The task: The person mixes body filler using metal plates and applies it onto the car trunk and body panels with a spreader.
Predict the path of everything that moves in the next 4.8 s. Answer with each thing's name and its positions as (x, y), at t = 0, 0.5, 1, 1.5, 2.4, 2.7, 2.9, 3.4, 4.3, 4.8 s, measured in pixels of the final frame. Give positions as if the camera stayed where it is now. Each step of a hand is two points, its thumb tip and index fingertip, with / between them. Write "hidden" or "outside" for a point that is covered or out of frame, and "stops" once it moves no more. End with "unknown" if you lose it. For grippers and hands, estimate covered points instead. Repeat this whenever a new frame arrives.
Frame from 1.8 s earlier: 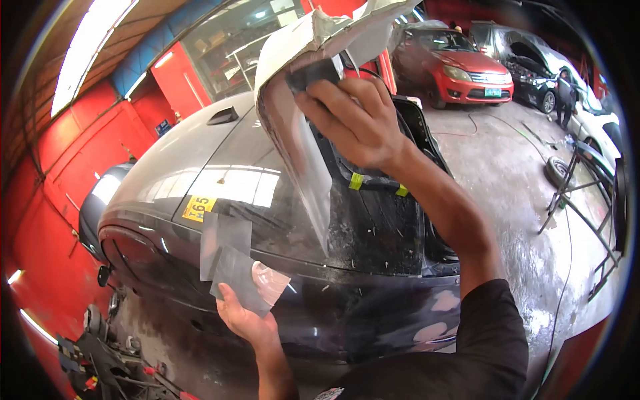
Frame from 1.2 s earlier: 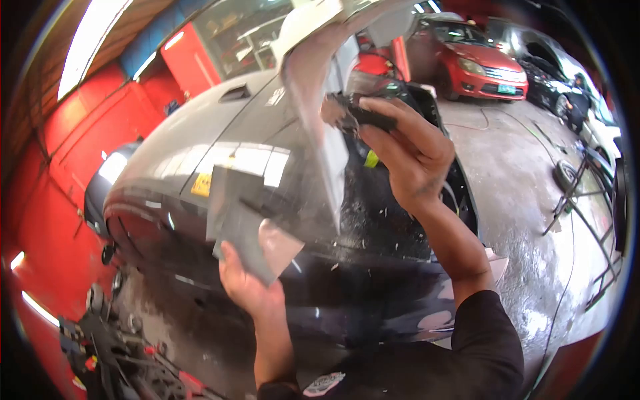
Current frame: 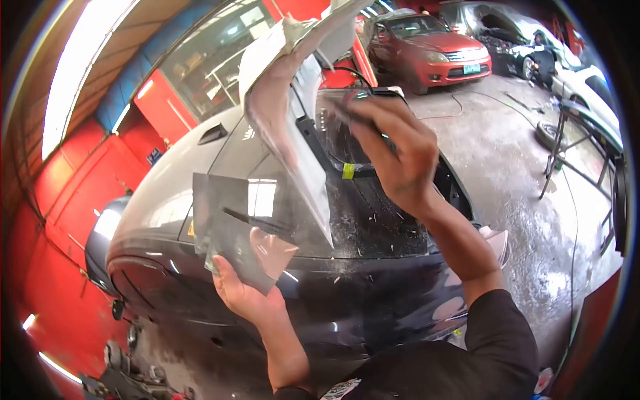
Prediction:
small black-handled spreader: (342, 110) (334, 56) (331, 60) (310, 61) (347, 47) (315, 62) (302, 65) (278, 76) (263, 99) (265, 117)
square metal plate with pink filler: (253, 252) (247, 263) (246, 263) (242, 267) (242, 270) stops
square metal plate: (220, 206) (219, 214) (219, 216) (216, 222) (215, 226) (215, 227) (212, 231) stops
left hand: (214, 257)/(220, 239) (209, 266)/(218, 247) (212, 266)/(221, 248) (208, 271)/(218, 252) (209, 274)/(217, 259) (207, 277)/(217, 258) (205, 279)/(215, 260) (204, 279)/(213, 261) (207, 280)/(215, 259) (209, 282)/(217, 264)
right hand: (357, 128)/(353, 107) (335, 70)/(340, 53) (330, 69)/(334, 52) (312, 73)/(313, 55) (344, 53)/(347, 37) (315, 70)/(313, 51) (301, 79)/(299, 60) (283, 98)/(273, 76) (275, 129)/(269, 115) (286, 141)/(273, 129)

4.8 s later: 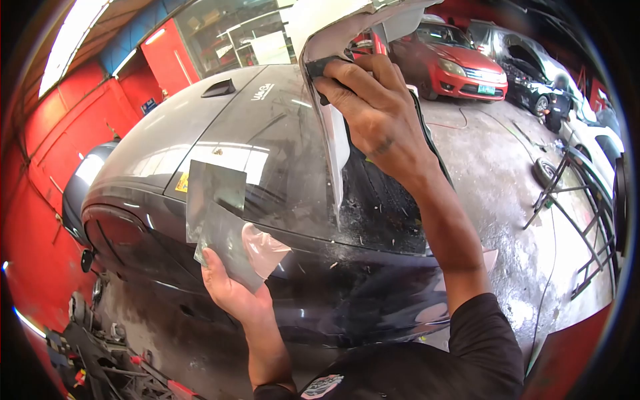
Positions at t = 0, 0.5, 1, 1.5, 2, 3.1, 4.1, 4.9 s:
small black-handled spreader: (320, 70) (328, 91) (336, 117) (372, 173) (372, 243) (356, 220) (380, 224) (393, 262)
square metal plate with pink filler: (242, 247) (245, 248) (249, 249) (261, 247) (306, 241) (335, 272) (306, 291) (323, 278)
square metal plate: (215, 194) (218, 194) (222, 195) (233, 193) (287, 185) (307, 211) (274, 241) (288, 231)
left hand: (202, 251)/(212, 229) (206, 253)/(216, 232) (208, 253)/(218, 231) (218, 252)/(227, 230) (270, 250)/(283, 219) (295, 272)/(304, 238) (266, 302)/(273, 272) (283, 291)/(288, 254)
right hand: (336, 104)/(326, 86) (345, 124)/(332, 105) (355, 150)/(341, 132) (389, 189)/(383, 171) (396, 249)/(388, 236) (374, 218)/(361, 202) (399, 221)/(387, 207) (412, 261)/(406, 251)

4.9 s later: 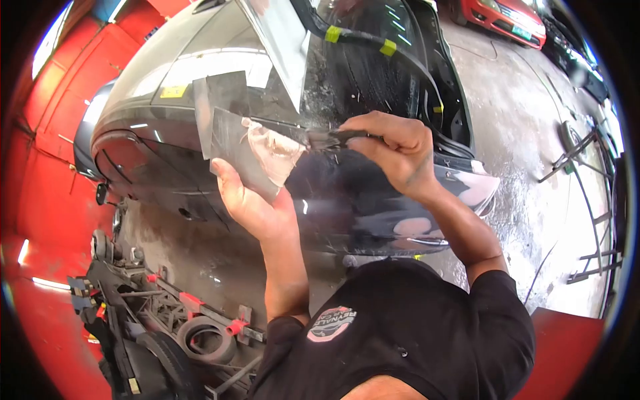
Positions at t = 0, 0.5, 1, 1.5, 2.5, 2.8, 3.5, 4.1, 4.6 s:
small black-handled spreader: (330, 138) (317, 93) (322, 108) (307, 103) outside outside outside outside outside
square metal plate with pink filler: (257, 153) (283, 156) (274, 160) (274, 162) (264, 156) (238, 164) (231, 169) (225, 177) (222, 178)
square metal plate: (220, 105) (262, 96) (252, 94) (233, 96) (243, 93) (215, 107) (207, 114) (201, 126) (197, 129)
left hand: (211, 162)/(224, 129) (237, 152)/(257, 125) (230, 160)/(245, 129) (236, 171)/(230, 132) (221, 153)/(241, 127) (198, 165)/(219, 141) (192, 170)/(208, 147) (191, 179)/(206, 157) (189, 182)/(201, 160)
right hand: (356, 141)/(348, 127) (341, 97)/(329, 82) (346, 108)/(335, 91) (327, 95)/(315, 85) outside outside outside outside outside

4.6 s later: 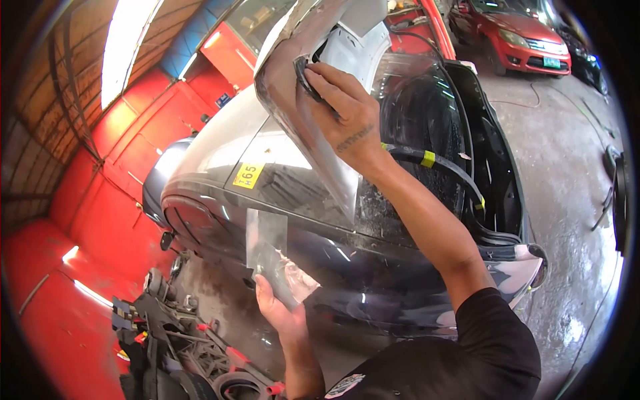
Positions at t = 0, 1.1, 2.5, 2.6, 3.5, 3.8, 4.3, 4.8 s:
small black-handled spreader: (305, 77) (306, 112) (365, 162) (364, 191) (409, 260) (490, 241) (512, 245) (521, 247)
square metal plate with pink filler: (285, 276) (284, 277) (287, 268) (295, 264) (340, 293) (355, 322) (371, 328) (397, 323)
square metal plate: (266, 233) (266, 235) (266, 229) (272, 224) (320, 244) (335, 275) (355, 276) (386, 274)
left hand: (257, 276)/(269, 259) (255, 279)/(267, 261) (255, 271)/(267, 250) (265, 270)/(276, 243) (306, 292)/(319, 271) (324, 318)/(332, 297) (347, 323)/(347, 306) (371, 321)/(378, 300)
right hand: (317, 99)/(308, 73) (332, 127)/(314, 112) (384, 176)/(371, 158) (384, 205)/(371, 189) (425, 266)/(414, 247) (504, 249)/(501, 236) (525, 243)/(523, 236) (535, 259)/(529, 248)

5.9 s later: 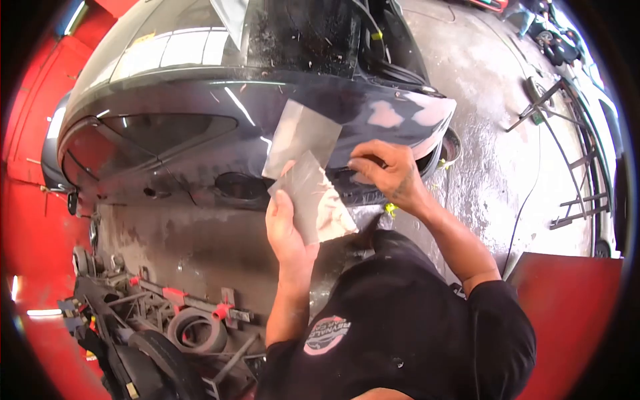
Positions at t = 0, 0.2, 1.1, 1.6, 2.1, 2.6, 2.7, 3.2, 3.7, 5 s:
square metal plate with pink filler: (313, 200) (321, 208) (391, 199) (382, 168) (361, 163) (382, 196) (388, 200) (378, 217) (361, 259) (410, 246)
square metal plate: (302, 137) (316, 149) (403, 129) (413, 169) (416, 193) (423, 189) (424, 187) (442, 250) (448, 211) (450, 206)
left hand: (280, 188)/(297, 162) (290, 197)/(306, 173) (372, 181)/(376, 163) (358, 164)/(379, 164) (327, 166)/(344, 154) (361, 194)/(366, 177) (360, 200)/(366, 183) (375, 212)/(395, 202) (357, 255)/(372, 255) (364, 251)/(400, 221)
right hand: (353, 164)/(357, 164) (358, 172)/(360, 176) (421, 140)/(412, 129) (428, 185)/(409, 172) (434, 200)/(419, 194) (439, 200)/(423, 197) (438, 194)/(419, 188) (449, 262)/(448, 264) (454, 218)/(448, 209) (456, 212)/(460, 195)

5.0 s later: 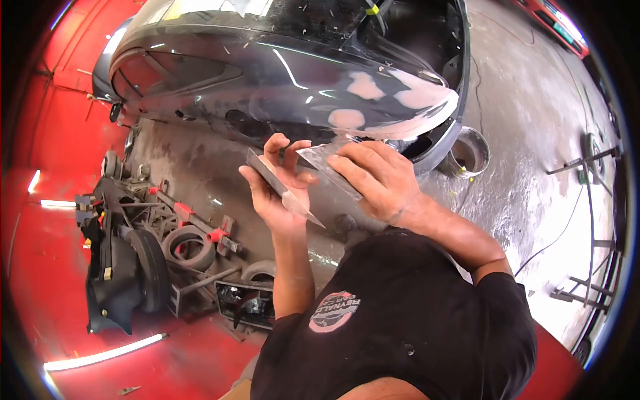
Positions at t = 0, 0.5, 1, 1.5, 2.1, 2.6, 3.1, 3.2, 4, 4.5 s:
square metal plate with pink filler: (284, 188) (250, 178) (266, 172) (265, 154) (308, 162) (304, 153) (305, 154) (301, 154) (278, 151) (244, 120)
square metal plate: (335, 167) (328, 157) (331, 158) (343, 127) (364, 111) (361, 121) (342, 165) (354, 165) (327, 106) (253, 88)
left hand: (236, 172)/(276, 162) (246, 164)/(261, 181) (270, 150)/(278, 146) (252, 143)/(269, 166) (275, 144)/(300, 134) (263, 140)/(289, 133) (272, 149)/(300, 148) (263, 153)/(288, 147) (246, 147)/(263, 131) (225, 112)/(238, 103)
right hand: (355, 180)/(338, 156) (351, 173)/(330, 154) (340, 186)/(326, 159) (355, 148)/(345, 120) (374, 112)/(375, 95) (385, 123)/(369, 106) (360, 190)/(333, 175) (370, 185)/(348, 171) (329, 113)/(320, 103) (309, 45)/(331, 28)

